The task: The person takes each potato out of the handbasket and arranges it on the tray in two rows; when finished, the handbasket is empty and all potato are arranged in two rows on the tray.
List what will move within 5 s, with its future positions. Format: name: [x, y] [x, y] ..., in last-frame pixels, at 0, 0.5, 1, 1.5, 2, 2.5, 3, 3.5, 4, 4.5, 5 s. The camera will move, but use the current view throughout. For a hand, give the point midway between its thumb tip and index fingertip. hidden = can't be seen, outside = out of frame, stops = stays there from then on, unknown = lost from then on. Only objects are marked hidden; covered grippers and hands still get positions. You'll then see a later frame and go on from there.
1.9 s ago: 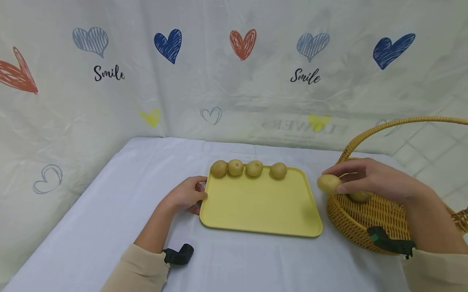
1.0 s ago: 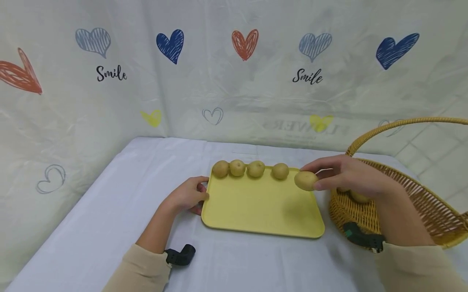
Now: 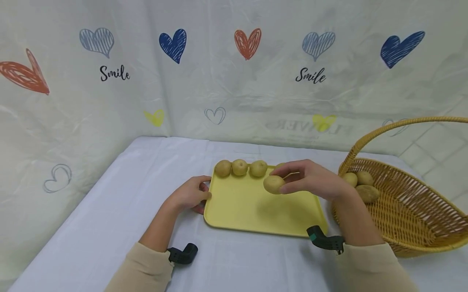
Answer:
light brown potato: [275, 184] [256, 188] [240, 194] [229, 199] [226, 203] stops
right hand: [282, 184] [263, 188] [246, 194] [233, 199] [230, 202] [234, 204] [245, 198] [266, 190] [281, 183] [294, 176] [318, 176]

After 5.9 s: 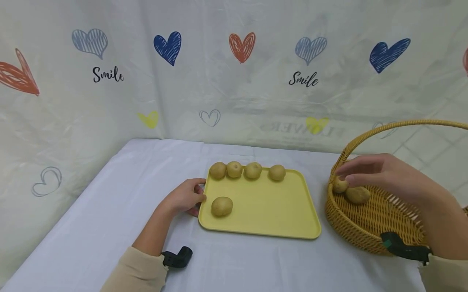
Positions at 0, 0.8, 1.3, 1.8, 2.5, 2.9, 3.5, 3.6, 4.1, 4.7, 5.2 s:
brown potato with dark blemishes: [358, 195] [358, 195] [358, 195] [358, 195] [356, 197] [357, 194] [362, 186] [362, 184] [354, 182] [352, 184] [347, 185]
right hand: [349, 175] [367, 177] [371, 179] [368, 189] [363, 195] [364, 190] [368, 183] [368, 181] [362, 178] [361, 180] [354, 181]

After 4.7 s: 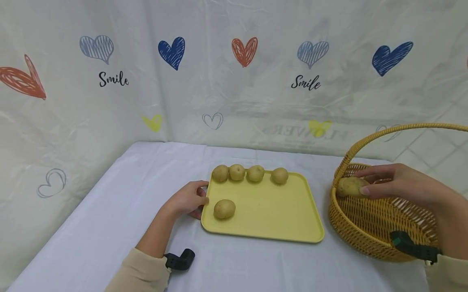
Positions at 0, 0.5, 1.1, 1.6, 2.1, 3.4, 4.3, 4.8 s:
brown potato with dark blemishes: [354, 187] [349, 188] [336, 190] [322, 190] [306, 190] [257, 201] [249, 209] [249, 209]
right hand: [364, 183] [357, 184] [345, 186] [330, 187] [314, 186] [264, 200] [253, 207] [255, 205]

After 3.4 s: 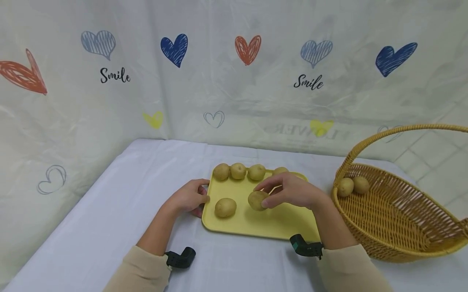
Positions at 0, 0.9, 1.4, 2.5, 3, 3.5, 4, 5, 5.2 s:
brown potato with dark blemishes: [259, 200] [250, 209] stops
right hand: [266, 199] [255, 206] [257, 204] [273, 194] [284, 188] [295, 185] [311, 184] [344, 183] [348, 184]

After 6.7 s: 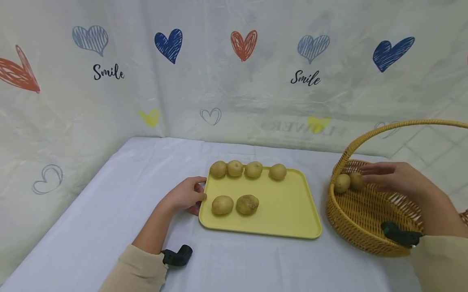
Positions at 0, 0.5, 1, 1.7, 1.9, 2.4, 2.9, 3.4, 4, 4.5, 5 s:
light brown potato: [357, 181] [357, 181] [357, 186] [359, 180] [361, 176] [359, 171] [358, 171] [361, 173] [351, 177] [340, 177] [324, 179]
right hand: [369, 173] [367, 177] [363, 183] [367, 176] [369, 173] [365, 168] [363, 167] [366, 169] [358, 174] [350, 174] [333, 176]

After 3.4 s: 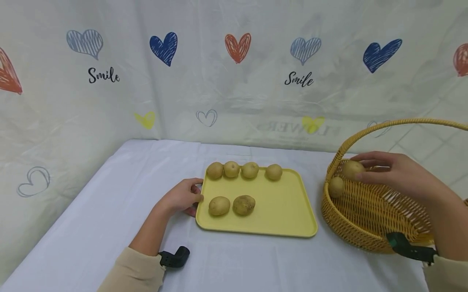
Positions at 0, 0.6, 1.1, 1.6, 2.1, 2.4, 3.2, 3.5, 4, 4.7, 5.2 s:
light brown potato: [354, 170] [344, 175] [333, 174] [318, 176] [298, 180] [288, 185] [272, 204] [269, 206] [264, 210] stops
right hand: [359, 167] [352, 172] [344, 172] [328, 174] [307, 178] [296, 184] [277, 203] [273, 206] [271, 209] [282, 201] [294, 194]

